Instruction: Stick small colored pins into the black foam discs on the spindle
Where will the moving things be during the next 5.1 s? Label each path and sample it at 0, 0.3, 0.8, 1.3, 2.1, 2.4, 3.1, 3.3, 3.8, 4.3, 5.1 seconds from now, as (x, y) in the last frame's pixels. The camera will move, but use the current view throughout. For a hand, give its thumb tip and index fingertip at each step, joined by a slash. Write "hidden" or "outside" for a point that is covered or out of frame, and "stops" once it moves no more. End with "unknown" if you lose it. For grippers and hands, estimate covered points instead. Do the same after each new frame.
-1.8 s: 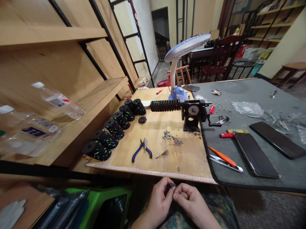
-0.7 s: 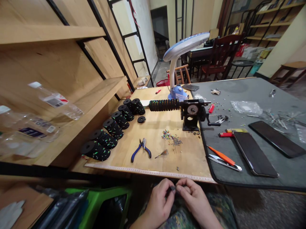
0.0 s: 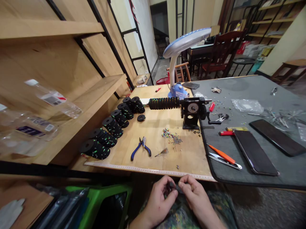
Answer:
small wire pin bundle with pale stem: (174, 187) (172, 186) (169, 184) (157, 172) (169, 185) (170, 186) (173, 185) (173, 188) (171, 194) (172, 190) (168, 185)
left hand: (176, 191)/(175, 191) (174, 187)/(175, 190) (174, 186)/(175, 187) (162, 172)/(165, 175) (175, 185)/(174, 190) (174, 184)/(174, 190) (174, 186)/(173, 182) (175, 188)/(173, 187) (176, 188)/(174, 191) (177, 186)/(174, 191) (175, 182)/(173, 188)
right hand: (179, 181)/(181, 186) (178, 182)/(181, 187) (175, 186)/(177, 188) (180, 187)/(184, 193) (182, 190)/(178, 173) (177, 189)/(173, 190) (178, 180)/(180, 190) (179, 180)/(180, 190) (175, 183)/(177, 192) (175, 183)/(176, 191) (178, 184)/(179, 193)

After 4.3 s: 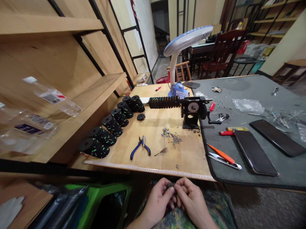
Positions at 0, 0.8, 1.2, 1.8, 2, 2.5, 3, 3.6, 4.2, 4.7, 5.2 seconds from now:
small wire pin bundle with pale stem: (171, 190) (167, 184) (168, 184) (170, 186) (170, 186) (171, 185) (171, 186) (170, 189) (172, 186) (156, 174) (162, 189)
left hand: (177, 185)/(174, 191) (174, 182)/(172, 187) (175, 183)/(172, 188) (179, 184)/(174, 190) (180, 185)/(175, 191) (177, 182)/(174, 188) (179, 185)/(175, 189) (178, 190)/(176, 192) (174, 185)/(175, 187) (161, 170)/(165, 170) (176, 182)/(174, 187)
right hand: (174, 182)/(175, 191) (177, 183)/(179, 192) (176, 182)/(178, 191) (176, 182)/(176, 187) (175, 181)/(176, 188) (176, 179)/(176, 186) (176, 181)/(178, 187) (180, 179)/(181, 185) (175, 187)/(175, 190) (176, 192)/(181, 198) (178, 186)/(180, 194)

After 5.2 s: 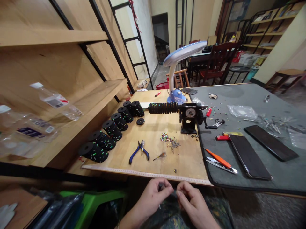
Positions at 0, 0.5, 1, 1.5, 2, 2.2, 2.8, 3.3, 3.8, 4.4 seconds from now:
small wire pin bundle with pale stem: (161, 193) (164, 190) (138, 155) (129, 149) (129, 151) stops
small gray wire pin bundle: (142, 146) (142, 146) (142, 146) (142, 146) (142, 142) (153, 156) (173, 182) (174, 183) (168, 188) (171, 189)
left hand: (174, 186)/(172, 192) (168, 190)/(169, 198) (139, 159)/(140, 160) (132, 149)/(133, 146) (141, 144)/(142, 141) (153, 158)/(153, 158) (179, 185)/(172, 189) (178, 186)/(173, 191) (178, 188)/(175, 189) (177, 193)/(174, 193)
right hand: (176, 190)/(178, 199) (170, 189)/(167, 181) (175, 182)/(177, 190) (177, 179)/(178, 187) (179, 180)/(179, 187) (179, 178)/(179, 185) (176, 181)/(176, 188) (176, 181)/(176, 188) (177, 182)/(177, 188) (174, 187)/(176, 193)

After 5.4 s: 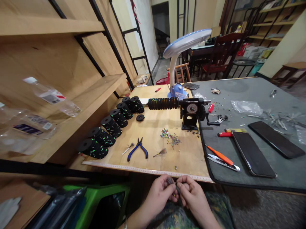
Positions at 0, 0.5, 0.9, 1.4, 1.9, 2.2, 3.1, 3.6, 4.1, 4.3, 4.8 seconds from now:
small gray wire pin bundle: (171, 183) (170, 184) (171, 189) (169, 185) (169, 190) (169, 189) (170, 187) (172, 188) (172, 188) (171, 184) (158, 179)
left hand: (179, 184)/(176, 187) (177, 185)/(173, 189) (178, 190)/(175, 191) (177, 186)/(172, 190) (175, 188)/(171, 191) (174, 188)/(171, 191) (176, 190)/(172, 193) (178, 191)/(174, 195) (178, 191)/(175, 194) (178, 187)/(174, 191) (168, 185)/(163, 187)
right hand: (177, 180)/(178, 185) (180, 182)/(181, 190) (179, 185)/(180, 191) (177, 194)/(177, 202) (176, 188)/(180, 197) (174, 187)/(178, 196) (175, 184)/(178, 194) (177, 182)/(178, 189) (181, 180)/(182, 186) (178, 182)/(179, 188) (168, 186)/(168, 193)

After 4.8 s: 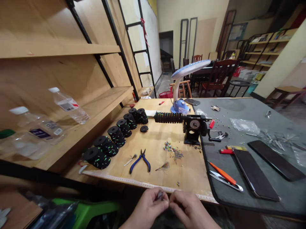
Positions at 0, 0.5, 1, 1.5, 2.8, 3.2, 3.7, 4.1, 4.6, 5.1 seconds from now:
small gray wire pin bundle: (161, 195) (143, 182) (154, 176) (153, 172) (153, 162) stops
silver thread snips: (226, 181) (226, 181) (226, 181) (226, 181) (226, 181) (221, 180) (233, 188) (205, 204) (203, 209) (230, 227)
left hand: (172, 202)/(166, 205) (144, 189)/(145, 191) (166, 182)/(162, 185) (162, 175)/(159, 177) (185, 182)/(180, 188) (189, 186)/(185, 191) (195, 192)/(187, 195) (191, 198)/(188, 204) (173, 190)/(171, 198) (193, 202)/(198, 198)
right hand: (171, 203)/(170, 212) (177, 172)/(174, 176) (180, 170)/(174, 167) (167, 183)/(170, 192) (214, 185)/(209, 181) (228, 182)/(224, 185) (233, 180)/(229, 184) (206, 206)/(200, 209) (197, 208)/(195, 198) (217, 217)/(213, 212)

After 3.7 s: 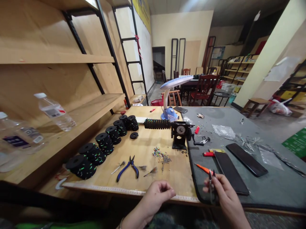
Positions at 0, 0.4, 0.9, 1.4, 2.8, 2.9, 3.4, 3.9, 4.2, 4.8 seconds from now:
silver thread snips: (211, 185) (188, 202) (187, 208) (209, 221) (196, 205) (198, 203) (211, 213) (220, 227) outside outside
left hand: (178, 191)/(172, 195) (175, 198)/(173, 204) (160, 192)/(157, 201) (178, 203)/(182, 199) (172, 204)/(176, 208) (172, 204)/(175, 208) (180, 209)/(185, 201) (193, 218)/(193, 225) (195, 219)/(195, 228) outside
right hand: (211, 178)/(209, 182) (188, 204)/(184, 209) (182, 209)/(180, 199) (199, 215)/(196, 211) (188, 201)/(184, 206) (188, 198)/(187, 207) (198, 204)/(195, 209) (208, 220)/(203, 223) outside outside

